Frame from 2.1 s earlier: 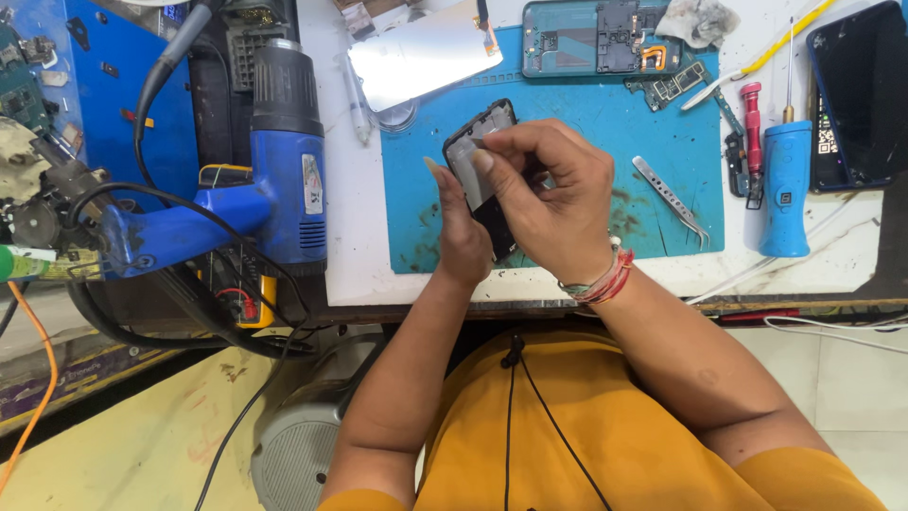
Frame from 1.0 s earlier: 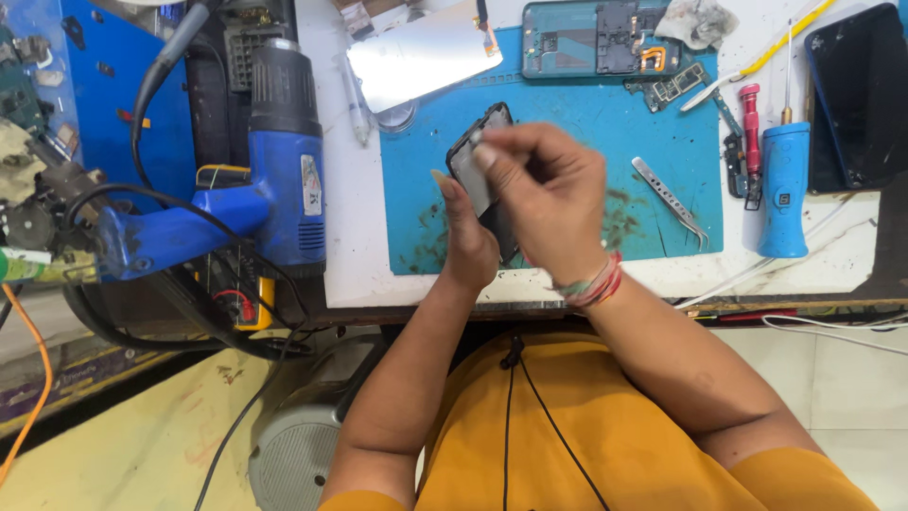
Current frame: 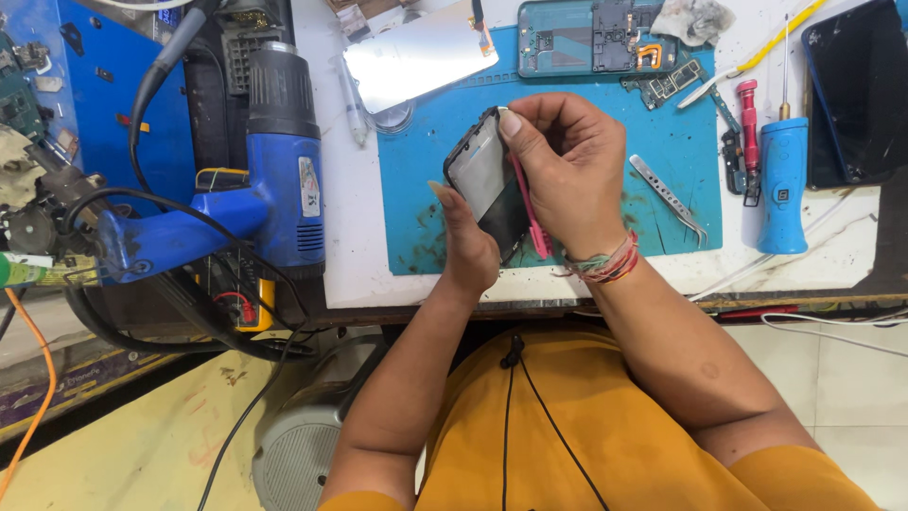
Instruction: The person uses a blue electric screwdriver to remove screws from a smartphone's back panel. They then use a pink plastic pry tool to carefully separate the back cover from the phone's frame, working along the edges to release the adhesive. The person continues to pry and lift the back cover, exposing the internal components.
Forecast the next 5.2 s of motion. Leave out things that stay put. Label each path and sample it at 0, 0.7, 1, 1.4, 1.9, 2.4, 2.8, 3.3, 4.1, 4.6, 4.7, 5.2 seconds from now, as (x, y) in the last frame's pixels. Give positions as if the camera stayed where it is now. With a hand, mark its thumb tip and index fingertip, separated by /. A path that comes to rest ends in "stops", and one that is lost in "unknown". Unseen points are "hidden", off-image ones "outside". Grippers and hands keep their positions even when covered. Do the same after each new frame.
black and silver phone frame: (495, 185) (485, 185) (495, 187) (494, 189) (494, 186) (504, 186) (507, 180) (508, 177) (516, 178) (515, 178) (514, 178) (505, 183)
pink pry tool: (526, 196) (532, 216) (534, 225) (538, 236) (569, 192) (618, 244) (633, 176) (618, 176) (605, 200) (621, 176) (620, 175) (612, 177)
left hand: (443, 190)/(488, 150) (443, 199)/(495, 155) (450, 197)/(493, 152) (447, 207)/(496, 158) (435, 204)/(515, 151) (519, 186)/(504, 185) (514, 185)/(504, 165) (510, 184)/(499, 166) (508, 184)/(504, 166) (511, 187)/(504, 173) (513, 188)/(505, 172) (515, 179)/(501, 168)
right hand: (507, 120)/(507, 114) (492, 132)/(500, 127) (502, 113)/(512, 108) (512, 140)/(519, 140) (575, 119)/(576, 104) (614, 207)/(611, 183) (575, 162)/(574, 157) (564, 158)/(564, 153) (553, 177)/(549, 169) (581, 159)/(581, 152) (580, 155)/(580, 147) (576, 159)/(574, 152)

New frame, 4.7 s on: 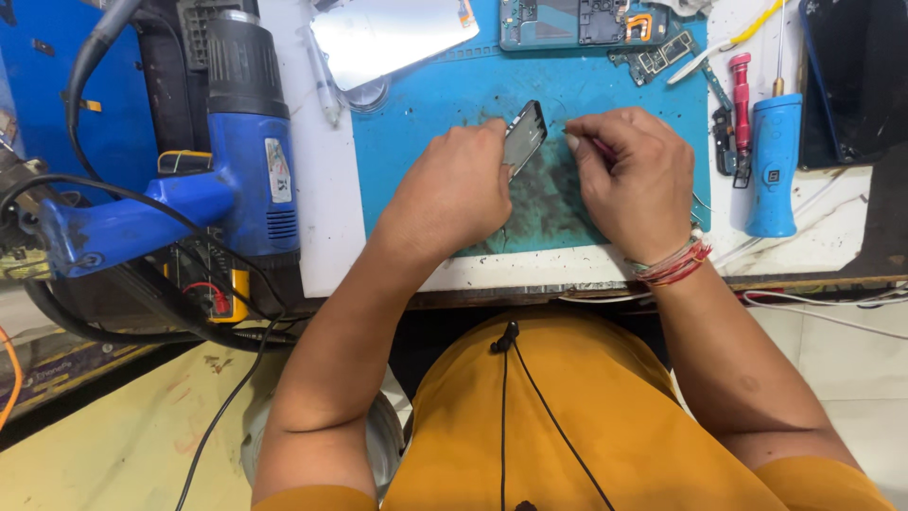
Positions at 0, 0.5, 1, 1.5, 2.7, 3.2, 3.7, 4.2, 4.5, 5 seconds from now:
black and silver phone frame: (504, 162) (494, 167) (493, 148) (534, 161) (547, 155) (555, 153) (549, 154) (551, 160) (539, 157) (538, 155)
pink pry tool: (617, 159) (608, 162) (621, 169) (652, 127) (535, 169) (567, 156) (551, 164) (560, 168) hidden hidden
left hand: (502, 173)/(494, 156) (505, 163)/(490, 151) (497, 123)/(506, 102) (528, 209)/(536, 183) (494, 222)/(462, 163) (501, 214)/(466, 143) (491, 206)/(464, 144) (504, 220)/(463, 134) (508, 227)/(459, 167) (515, 231)/(458, 178)
right hand: (575, 137)/(575, 129) (570, 141)/(568, 134) (572, 164)/(595, 136) (609, 127)/(617, 115) (477, 159)/(469, 150) (497, 161)/(484, 152) (489, 149)/(488, 137) (508, 147)/(508, 141) (506, 176)/(504, 166) (486, 192)/(484, 182)

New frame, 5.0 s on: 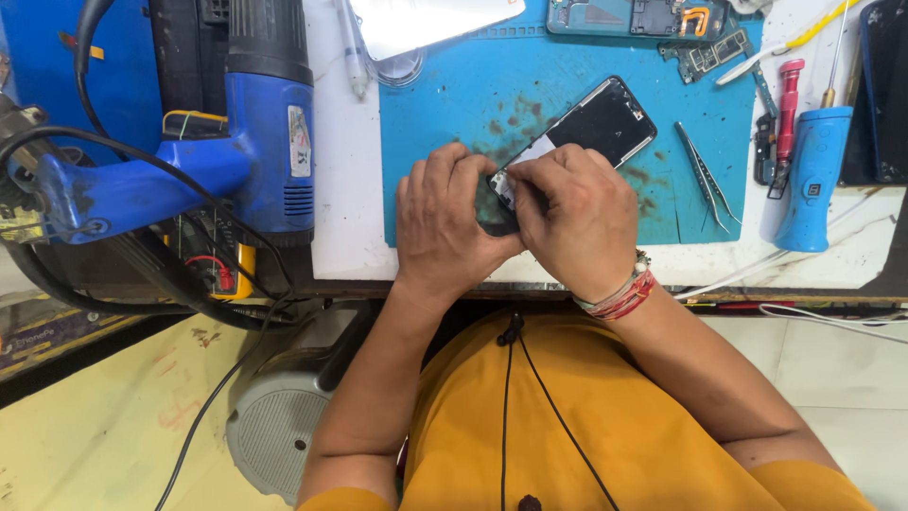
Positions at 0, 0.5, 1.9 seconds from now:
right hand: (516, 183)/(515, 173) (518, 186)/(513, 175) (571, 130)/(572, 124)

